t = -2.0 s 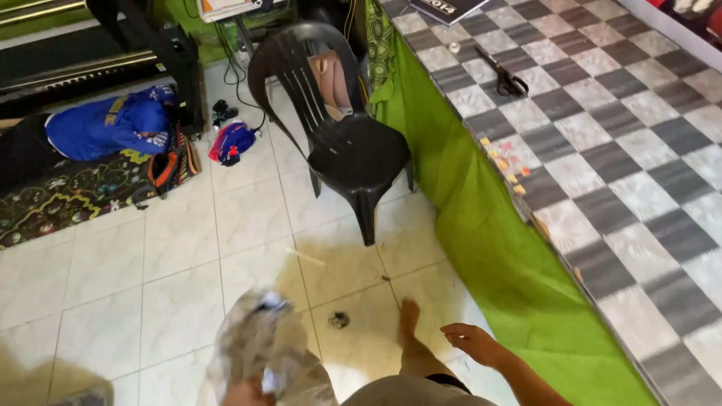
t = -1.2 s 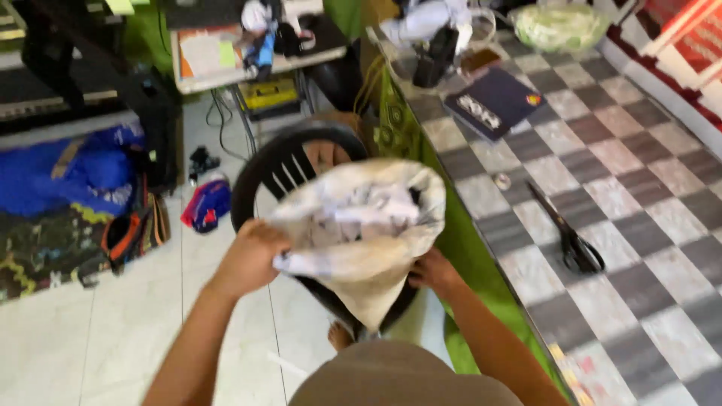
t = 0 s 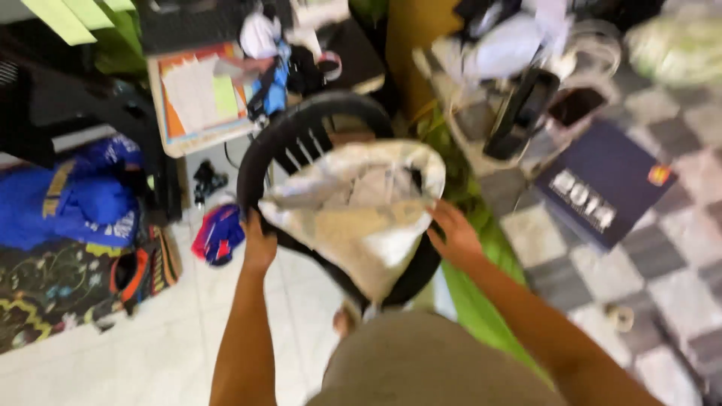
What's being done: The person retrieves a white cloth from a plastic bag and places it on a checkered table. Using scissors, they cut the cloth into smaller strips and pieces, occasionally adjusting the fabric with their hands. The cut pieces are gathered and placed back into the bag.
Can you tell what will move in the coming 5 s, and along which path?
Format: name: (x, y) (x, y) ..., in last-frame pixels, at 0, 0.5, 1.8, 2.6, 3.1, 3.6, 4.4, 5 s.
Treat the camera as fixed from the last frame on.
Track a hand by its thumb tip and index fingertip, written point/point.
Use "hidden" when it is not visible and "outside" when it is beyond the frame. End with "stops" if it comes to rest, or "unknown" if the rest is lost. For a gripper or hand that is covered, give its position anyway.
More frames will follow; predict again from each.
white plastic sack: (359, 212) (339, 176) (352, 174) stops
black plastic chair: (322, 152) (301, 117) stops
dark blue 2014 book: (605, 183) (605, 183) (608, 183) (467, 56) (161, 52) (207, 71) (210, 64) (210, 64)
bunch of white cloth scraps: hidden hidden hidden hidden hidden hidden (377, 167) (361, 80)
left hand: (274, 231)/(252, 205) (339, 230)/(346, 197) (561, 188)/(537, 175) (411, 105)/(395, 82) (130, 83)/(106, 74) (173, 91)/(160, 87) (368, 183)/(379, 164) (335, 82)/(342, 60)
right hand: (428, 229)/(427, 208) (399, 246)/(392, 241) (585, 227)/(597, 210) (550, 201)/(575, 175) unknown

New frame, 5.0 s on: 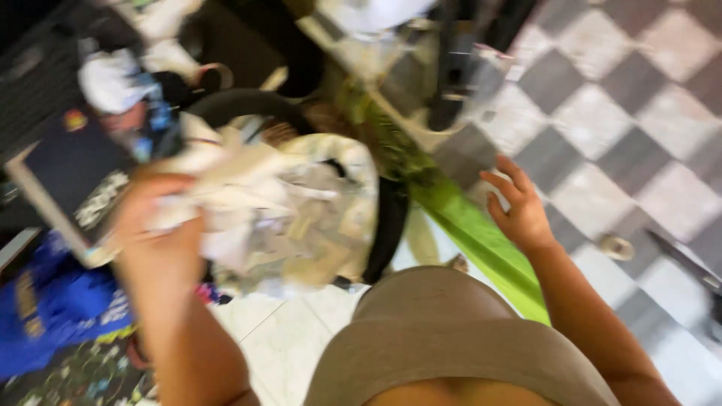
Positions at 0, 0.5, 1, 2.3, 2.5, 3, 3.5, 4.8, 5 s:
black scissors: (694, 271) (694, 271) (694, 271) (694, 271) (694, 271) (694, 271) (694, 271) (719, 274) (719, 281)
bunch of white cloth scraps: (231, 192) (427, 52) (616, 120) (583, 131) (571, 145) (587, 153) (635, 132) outside outside
left hand: (203, 210)/(192, 192) (584, 16)/outside (625, 117)/(648, 70) (551, 142)/(579, 122) (544, 160)/(564, 151) (691, 75)/(719, 61) outside (567, 209)/(582, 201) (576, 204)/(598, 173)
right hand: (493, 193)/(483, 174) (686, 263)/(683, 249) (627, 248)/(614, 237) (697, 217)/outside (648, 136)/(675, 135) outside outside (695, 298)/outside (698, 322)/outside

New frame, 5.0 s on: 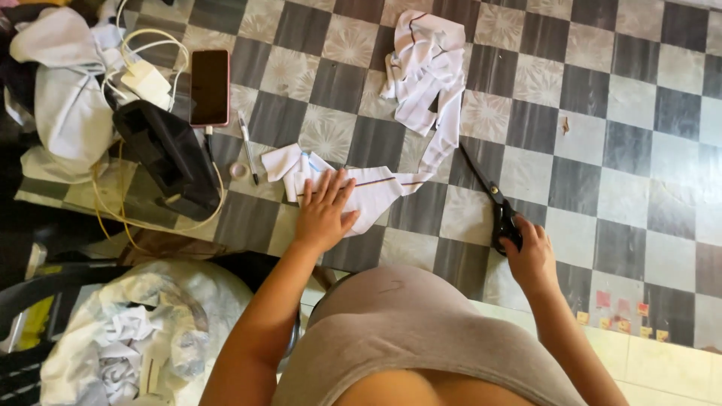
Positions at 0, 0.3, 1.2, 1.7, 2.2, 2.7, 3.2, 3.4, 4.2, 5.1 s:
black scissors: (498, 203) (496, 253) (378, 244) (379, 246) (374, 240) (370, 218) (499, 195) (500, 198) (487, 198) (487, 198)
white cloth piece with dark stripe: (367, 194) (362, 201) (347, 204) (348, 205) (345, 203) (345, 200) (347, 222) stops
long white cloth strip: (291, 166) (291, 166) (291, 166) (291, 166) (291, 166) (291, 166) (289, 167) (309, 163) (336, 123) (370, 101)
left hand: (357, 215)/(355, 182) (350, 215)/(346, 185) (350, 232)/(342, 228) (350, 233)/(342, 230) (350, 234)/(342, 231) (354, 237)/(347, 233) (304, 190)/(303, 167) (291, 145)/(291, 144) (312, 144)/(310, 119) (231, 41)/(240, 26)
right hand: (503, 244)/(517, 219) (508, 291)/(506, 275) (404, 268)/(403, 279) (402, 263)/(407, 279) (392, 250)/(402, 265) (387, 229)/(399, 243) (494, 232)/(516, 228) (495, 234)/(514, 225) (353, 150)/(360, 131) (482, 98)/(483, 100)

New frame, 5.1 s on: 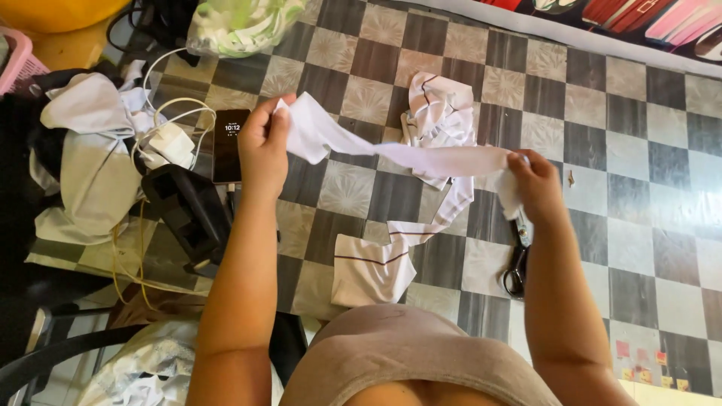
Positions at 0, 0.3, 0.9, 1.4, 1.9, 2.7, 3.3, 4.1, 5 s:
black scissors: (519, 257) (519, 257) (522, 246) (481, 300) (414, 243) (407, 213) (419, 221) (556, 230) (589, 256)
white cloth piece with dark stripe: (372, 268) (372, 268) (372, 268) (372, 268) (372, 268) (372, 268) (372, 268) (374, 265) (319, 194)
long white cloth strip: (400, 156) (416, 176) (414, 179) (412, 182) (409, 184) (411, 178) (412, 176) (441, 176) (441, 168)
left hand: (284, 111)/(293, 97) (298, 196)/(311, 180) (346, 198)/(342, 193) (357, 200)/(363, 198) (357, 206)/(358, 208) (357, 207)/(359, 208) (355, 208)/(354, 209) (394, 281)/(406, 256) (392, 164)/(389, 157)
right hand: (509, 155)/(507, 155) (559, 214)/(562, 213) (526, 282)/(538, 265) (492, 339)/(490, 335) (427, 251)/(417, 270) (409, 224)/(410, 241) (425, 238)/(426, 249) (524, 244)/(534, 257) (540, 278)/(550, 281)

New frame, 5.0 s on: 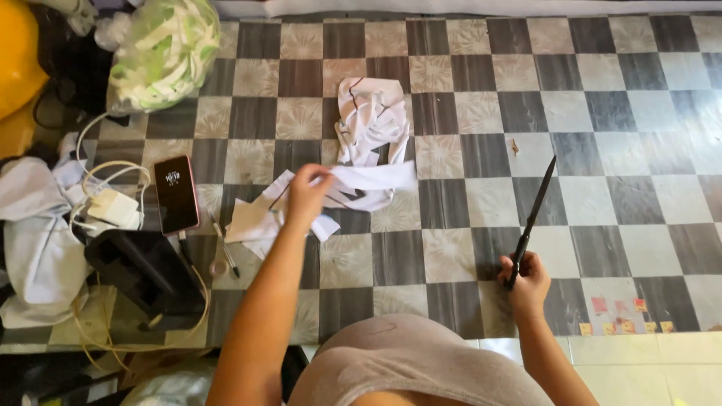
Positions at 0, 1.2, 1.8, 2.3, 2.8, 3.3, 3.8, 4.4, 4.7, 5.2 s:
black scissors: (527, 231) (420, 289) (404, 279) (396, 268) (384, 248) (465, 210) (459, 209) (460, 212) (462, 215) (467, 213)
tapered white cloth piece: hidden hidden hidden hidden hidden hidden hidden hidden (377, 86) (393, 121)
short pointed white cloth strip: hidden (380, 207) (372, 218) (377, 211) (358, 224) (366, 219) hidden hidden hidden hidden
left hand: (331, 181)/(326, 175) (358, 253)/(361, 253) (341, 263)/(346, 264) (351, 269)/(352, 263) (340, 269)/(342, 265) (344, 233)/(347, 220) (352, 193)/(355, 184) (350, 141)/(358, 133) (357, 79)/(360, 76) (399, 95)/(414, 41)
right hand: (500, 259)/(511, 259) (438, 299)/(432, 310) (407, 295)/(423, 303) (406, 283)/(415, 294) (397, 271)/(404, 280) (456, 238)/(459, 239) (451, 243)/(456, 239) (452, 243)/(459, 244) (456, 246)/(461, 245) (459, 245)/(465, 246)

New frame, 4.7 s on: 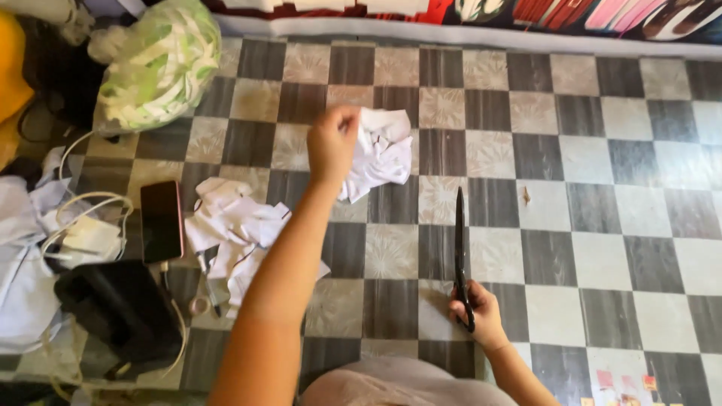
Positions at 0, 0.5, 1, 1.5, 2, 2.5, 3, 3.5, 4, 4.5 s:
black scissors: (460, 268) (466, 268) (483, 302) (413, 381) (362, 370) (355, 353) (335, 343) (322, 347) (345, 354) (415, 323)
tapered white cloth piece: (378, 126) (385, 195) (382, 272) (326, 303) (326, 302) (319, 308) (322, 307) (326, 301) (332, 302) (336, 285)
left hand: (356, 120)/(359, 117) (390, 184)/(411, 126) (306, 297)/(311, 253) (288, 341)/(284, 332) (301, 349)/(300, 348) (300, 357)/(298, 358) (304, 361)/(302, 362) (307, 369)/(304, 368) (250, 345)/(250, 340) (326, 324)/(322, 321)
right hand: (450, 304)/(456, 301) (455, 303)/(460, 303) (471, 335)/(475, 338) outside (371, 390)/(386, 393) (366, 376)/(383, 377) (344, 362)/(365, 367) (329, 365)/(352, 371) (351, 381)/(368, 380) (419, 343)/(428, 353)

